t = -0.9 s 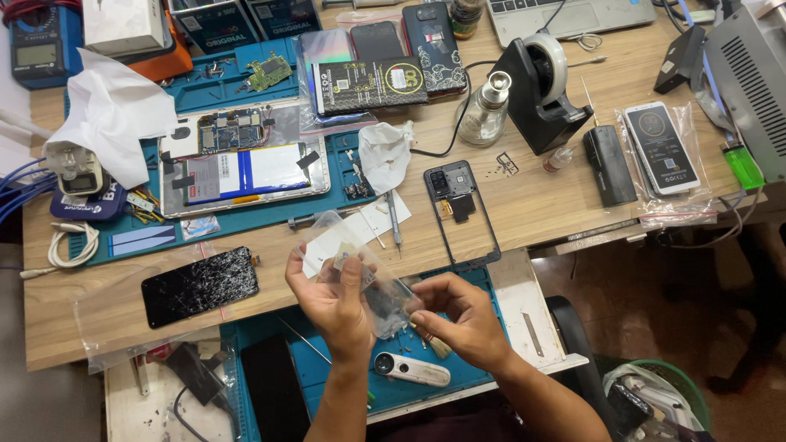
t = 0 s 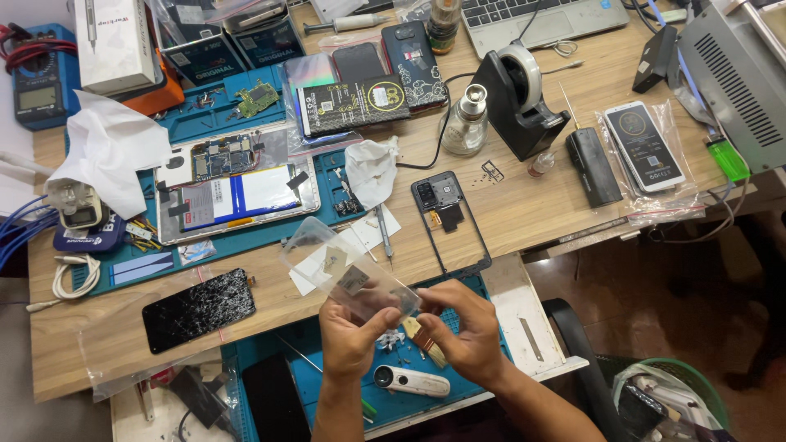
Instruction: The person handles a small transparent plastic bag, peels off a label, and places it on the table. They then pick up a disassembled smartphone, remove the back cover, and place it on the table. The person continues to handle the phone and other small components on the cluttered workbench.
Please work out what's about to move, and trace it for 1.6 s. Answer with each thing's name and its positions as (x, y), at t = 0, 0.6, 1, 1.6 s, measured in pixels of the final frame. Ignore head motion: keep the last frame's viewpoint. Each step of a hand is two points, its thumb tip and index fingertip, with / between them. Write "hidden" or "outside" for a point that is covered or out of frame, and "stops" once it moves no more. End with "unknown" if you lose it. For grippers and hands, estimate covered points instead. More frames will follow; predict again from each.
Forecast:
transparent plastic bag with label: (350, 274) (366, 276) (357, 272) (382, 278)
left hand: (396, 311)/(378, 284) (411, 317)/(392, 288) (403, 311)/(384, 282) (427, 328)/(417, 300)
right hand: (419, 317)/(418, 293) (422, 329)/(412, 276) (440, 294)/(429, 275) (427, 290)/(434, 301)

